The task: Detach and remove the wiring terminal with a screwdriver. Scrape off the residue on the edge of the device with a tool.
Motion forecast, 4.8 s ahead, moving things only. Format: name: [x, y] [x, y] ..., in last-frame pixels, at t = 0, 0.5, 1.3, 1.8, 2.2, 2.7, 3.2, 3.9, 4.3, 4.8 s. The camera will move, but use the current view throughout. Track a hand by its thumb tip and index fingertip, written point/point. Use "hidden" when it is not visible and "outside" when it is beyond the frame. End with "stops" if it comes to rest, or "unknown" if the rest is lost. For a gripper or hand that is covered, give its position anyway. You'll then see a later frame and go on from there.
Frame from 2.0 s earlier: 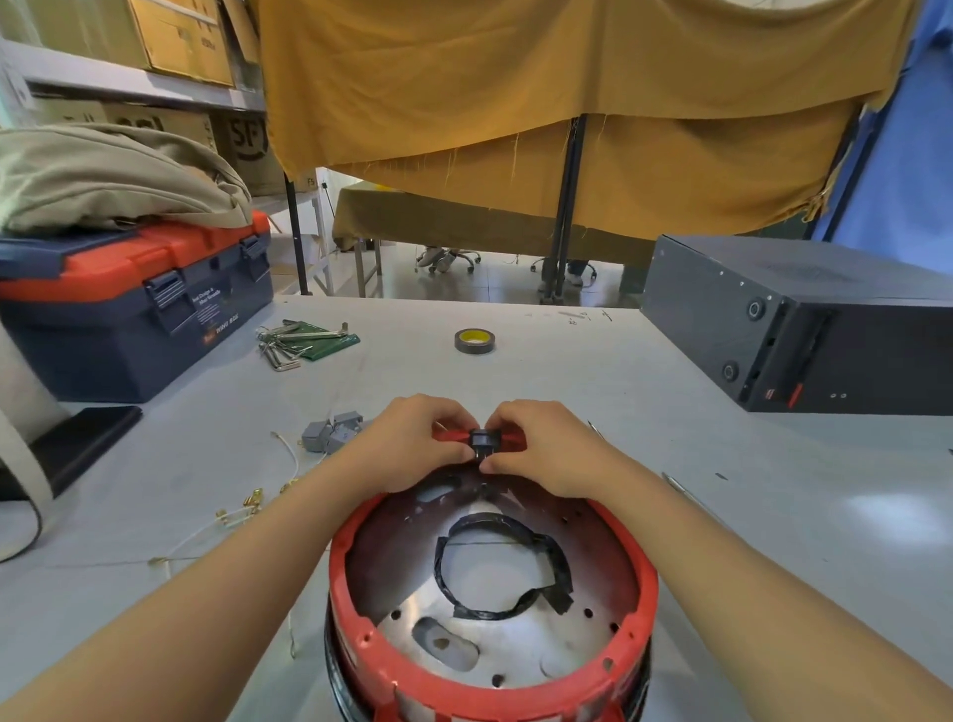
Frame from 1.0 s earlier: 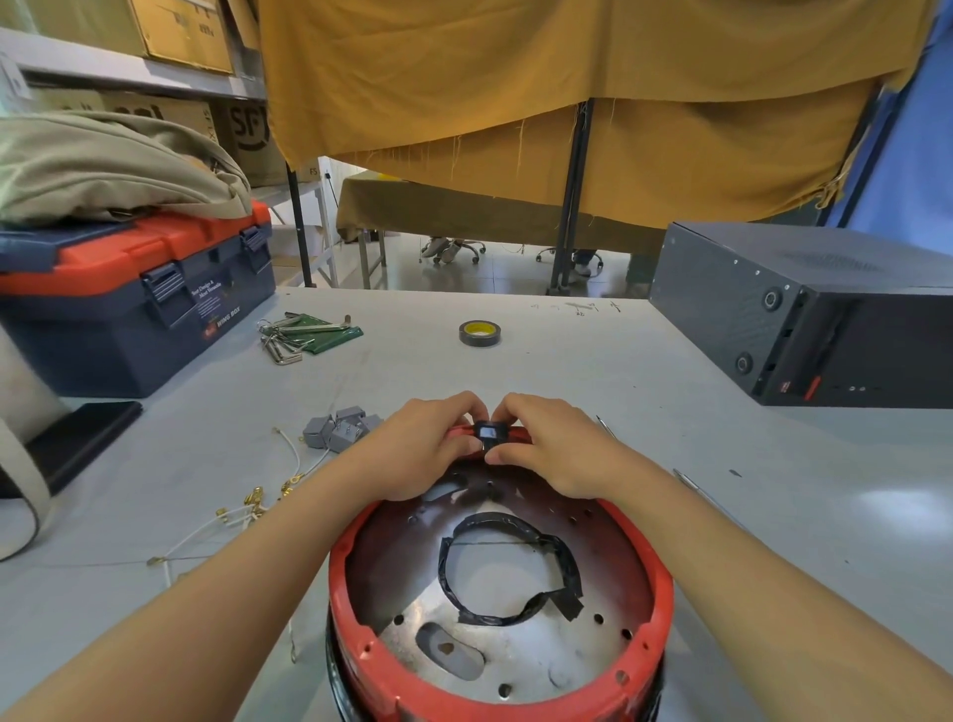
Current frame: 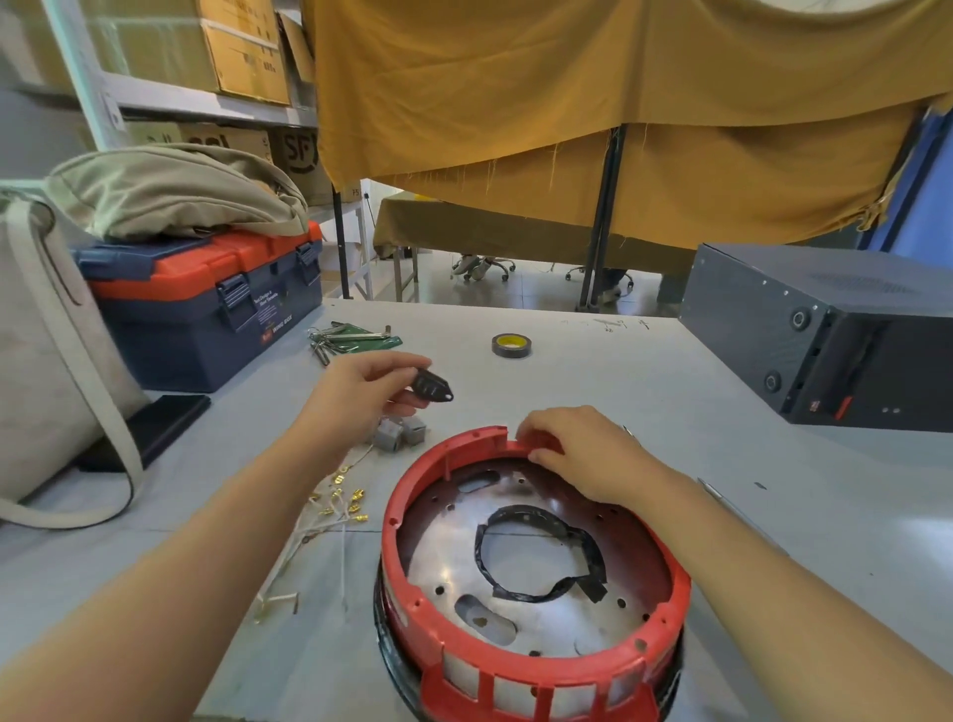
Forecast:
round red cooker base with metal plate: [533, 573] [549, 570] [542, 572] [545, 516] [560, 423] [546, 404] [545, 483] [542, 494] [550, 497] [554, 498]
black wiring terminal socket: [432, 387] [385, 445] hidden hidden [384, 445] stops
slim silver screwdriver: [727, 505] [727, 505] [727, 505] [727, 505] [727, 505] [727, 505] [718, 497] [706, 487] [699, 438] [554, 380]
left hand: [406, 371]/[431, 364] [383, 452]/[386, 438] [442, 422]/[421, 449] [445, 410]/[443, 416] [440, 356]/[452, 347] [388, 381]/[407, 376] [429, 455]/[445, 430] [461, 417]/[463, 400] [444, 415]/[460, 413] [450, 422]/[464, 399]
right hand: [528, 443]/[514, 429] [547, 440]/[521, 430] [573, 453]/[574, 443] [647, 389]/[617, 409] [667, 331]/[654, 309] [610, 467]/[629, 358] [607, 561]/[632, 537] [716, 496]/[718, 492] [707, 440]/[709, 444] [568, 385]/[540, 375]

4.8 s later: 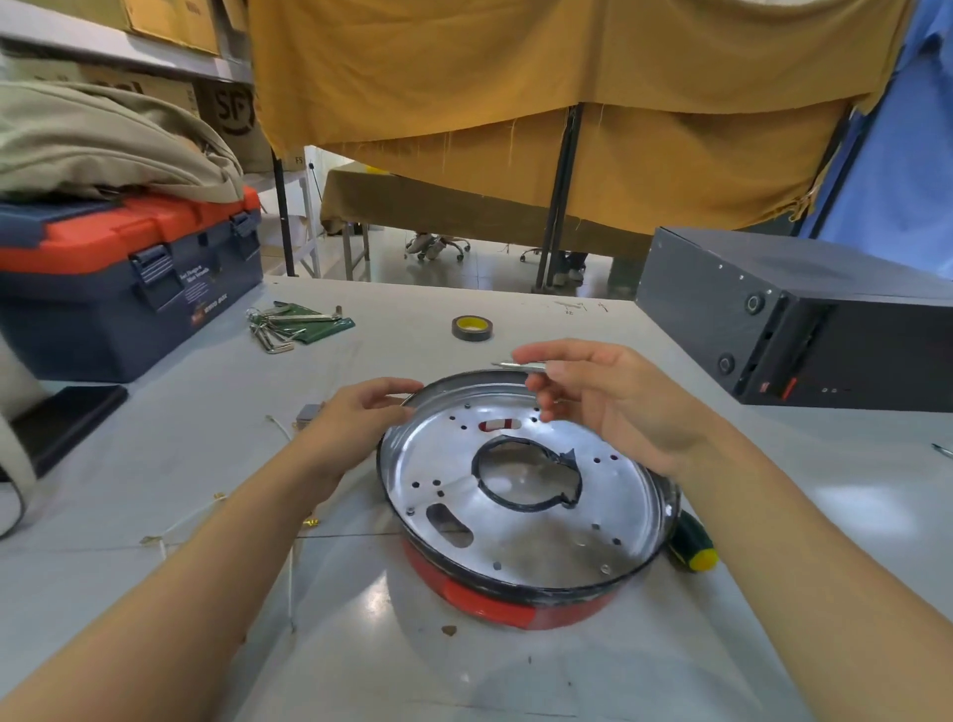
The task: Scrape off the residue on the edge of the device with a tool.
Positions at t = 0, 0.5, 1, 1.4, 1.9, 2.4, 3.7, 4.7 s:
slim silver screwdriver: [524, 366] [428, 427] [433, 445] [429, 444] [408, 444] [399, 444] [402, 454] [400, 455]
left hand: [412, 413]/[427, 387] [417, 411]/[434, 411] [418, 411]/[427, 416] [415, 408]/[421, 427] [412, 418]/[431, 428] [412, 413]/[421, 432] [410, 410]/[432, 423] [411, 432]/[431, 440]
right hand: [543, 372]/[513, 361] [429, 427]/[434, 434] [428, 441]/[439, 449] [420, 442]/[435, 446] [407, 461]/[424, 453] [383, 442]/[419, 475] [401, 465]/[432, 462] [397, 470]/[403, 464]

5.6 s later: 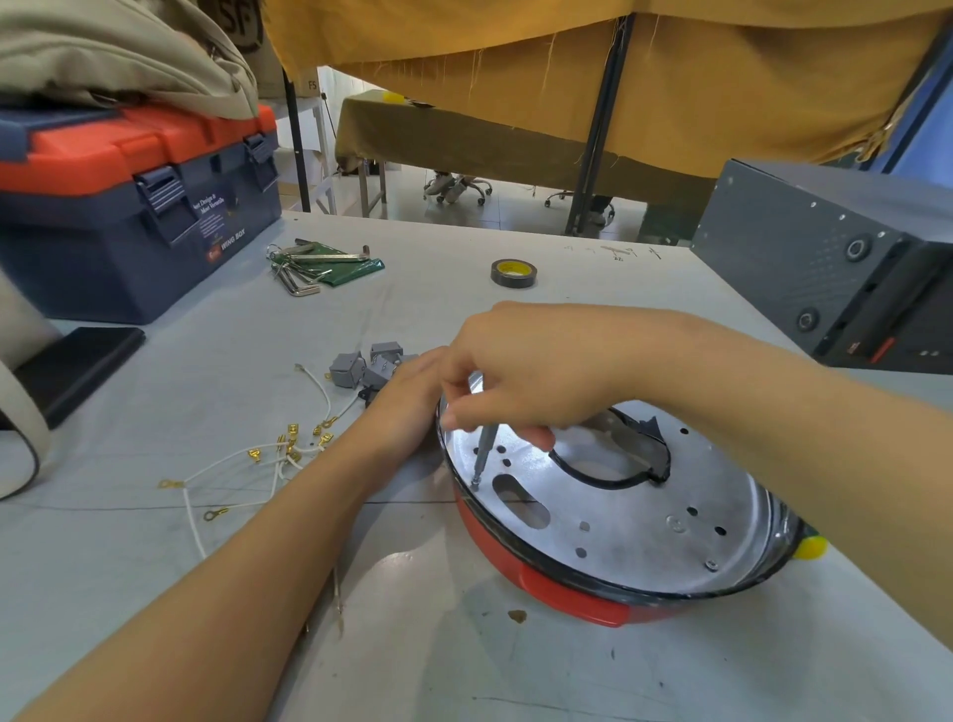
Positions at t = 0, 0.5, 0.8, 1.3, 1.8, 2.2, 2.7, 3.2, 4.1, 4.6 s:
slim silver screwdriver: [488, 430] [491, 429] [493, 419] [493, 434] [502, 423] [500, 440] [502, 457] [493, 468] [512, 367] [523, 365]
small silver screw: [474, 485] [473, 484] [474, 483] [475, 483] [476, 482] [477, 482] [478, 480] [477, 481] [494, 366] [431, 348]
left hand: [449, 384]/[485, 398] [454, 368]/[485, 388] [462, 382]/[481, 394] [462, 368]/[494, 380] [470, 368]/[489, 381] [467, 360]/[481, 382] [465, 360]/[480, 378] [464, 359]/[485, 371] [499, 371]/[505, 372] [430, 344]/[431, 350]
right hand: [435, 413]/[468, 422] [440, 407]/[473, 414] [468, 440]/[472, 425] [455, 432]/[483, 426] [476, 433]/[482, 435] [469, 434]/[484, 436] [494, 440]/[491, 447] [486, 453]/[459, 473] [508, 359]/[482, 362] [530, 374]/[531, 374]

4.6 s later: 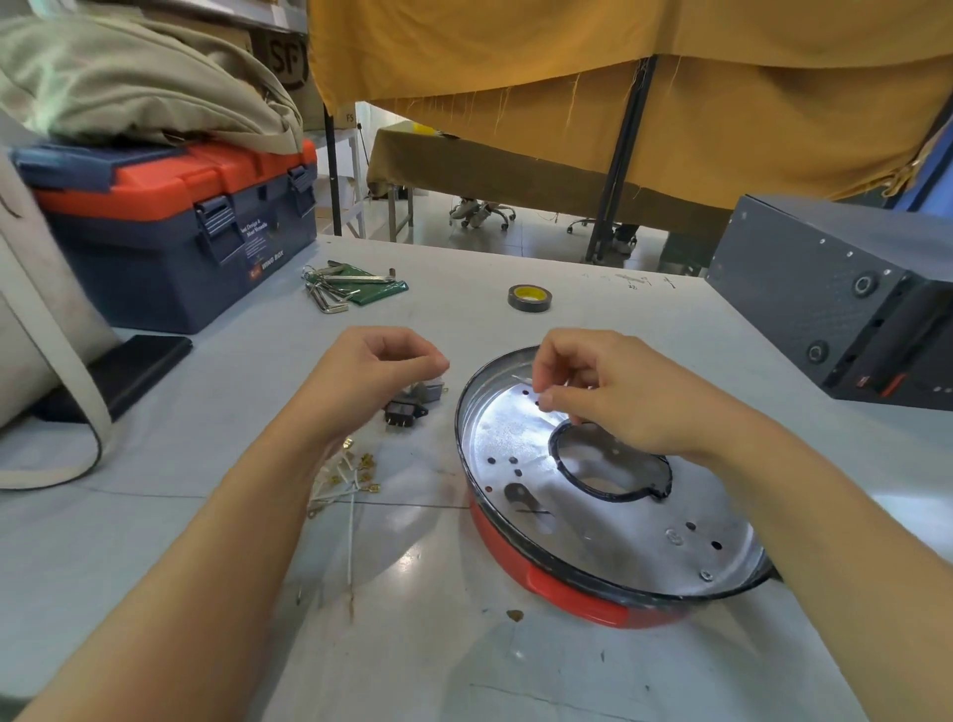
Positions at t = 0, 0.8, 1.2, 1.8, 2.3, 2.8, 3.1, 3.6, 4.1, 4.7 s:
slim silver screwdriver: [529, 383] [593, 430] [605, 386] [649, 464] [665, 499] [676, 506] [675, 507] [675, 514] [679, 515] [684, 531]
small silver screw: [447, 365] [404, 453] hidden hidden hidden hidden hidden hidden hidden hidden
small silver screw: [706, 575] [706, 575] [706, 575] [706, 575] [706, 575] [706, 575] [685, 598] [688, 603] [692, 602] [681, 600]
left hand: [446, 361]/[446, 366] [398, 441]/[405, 440] [466, 410]/[460, 422] [538, 384]/[500, 351] [623, 561]/[655, 495] [625, 563]/[650, 498] [629, 565]/[650, 501] [626, 564]/[651, 504] [630, 566]/[654, 514] [636, 573]/[662, 508]
right hand: [535, 391]/[535, 391] [586, 401]/[535, 403] [582, 395]/[560, 376] [625, 475]/[635, 477] [639, 515]/[653, 521] [647, 519]/[661, 527] [648, 524]/[663, 529] [641, 537]/[666, 535] [653, 539]/[672, 546] [640, 551]/[666, 547]

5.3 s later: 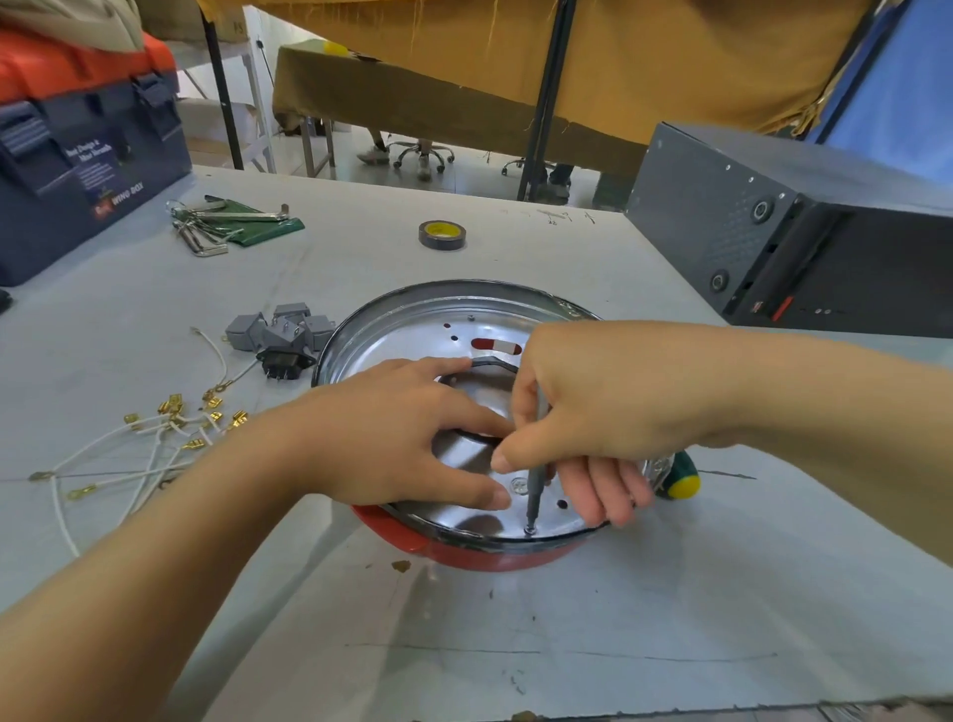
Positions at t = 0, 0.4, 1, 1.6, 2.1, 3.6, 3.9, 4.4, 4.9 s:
slim silver screwdriver: [538, 459] [553, 456] [556, 447] [556, 455] [551, 459] [552, 452] [563, 454] [554, 454] [551, 458]
left hand: [522, 509]/[525, 493] [517, 508]/[551, 466] [523, 510]/[541, 479] [520, 507]/[544, 472] [520, 514]/[531, 489] [517, 509]/[539, 466] [520, 509]/[549, 467] [518, 509]/[539, 468] [518, 512]/[528, 479]
right hand: [491, 458]/[547, 484] [507, 460]/[566, 471] [509, 483]/[549, 480] [534, 487]/[536, 488] [471, 451]/[551, 468] [497, 465]/[503, 469] [535, 494]/[534, 486] [503, 473]/[503, 465] [473, 455]/[520, 481]

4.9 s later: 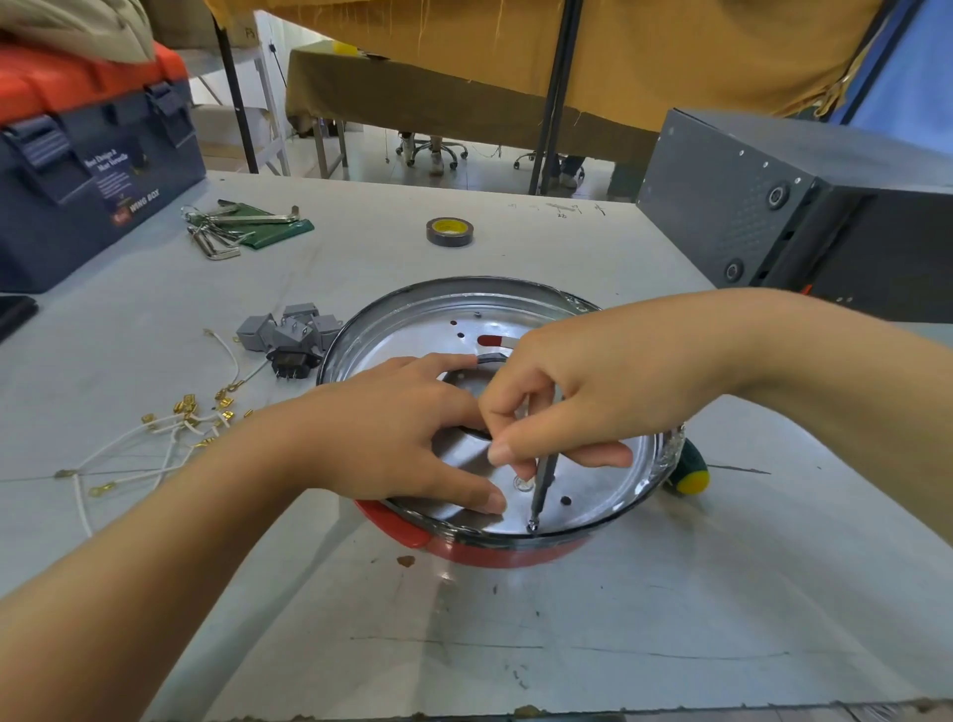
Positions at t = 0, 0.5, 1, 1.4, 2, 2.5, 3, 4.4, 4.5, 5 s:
slim silver screwdriver: [548, 454] [548, 459] [561, 449] [555, 455] [553, 458] [562, 447] [569, 444] [573, 443] stops
left hand: [518, 508]/[526, 475] [519, 512]/[533, 475] [516, 506]/[531, 475] [523, 510]/[540, 480] [517, 504]/[531, 465] [520, 508]/[545, 469] [515, 505]/[553, 441] [528, 526]/[541, 514] [530, 522]/[546, 510] [532, 524]/[535, 514]
right hand: [470, 452]/[517, 477] [462, 455]/[522, 488] [522, 480]/[518, 481] [470, 458]/[519, 486] [480, 468]/[525, 474] [510, 487]/[529, 484] [534, 478]/[534, 474] [529, 463]/[539, 466] [547, 474]/[542, 471] [546, 476]/[539, 477]

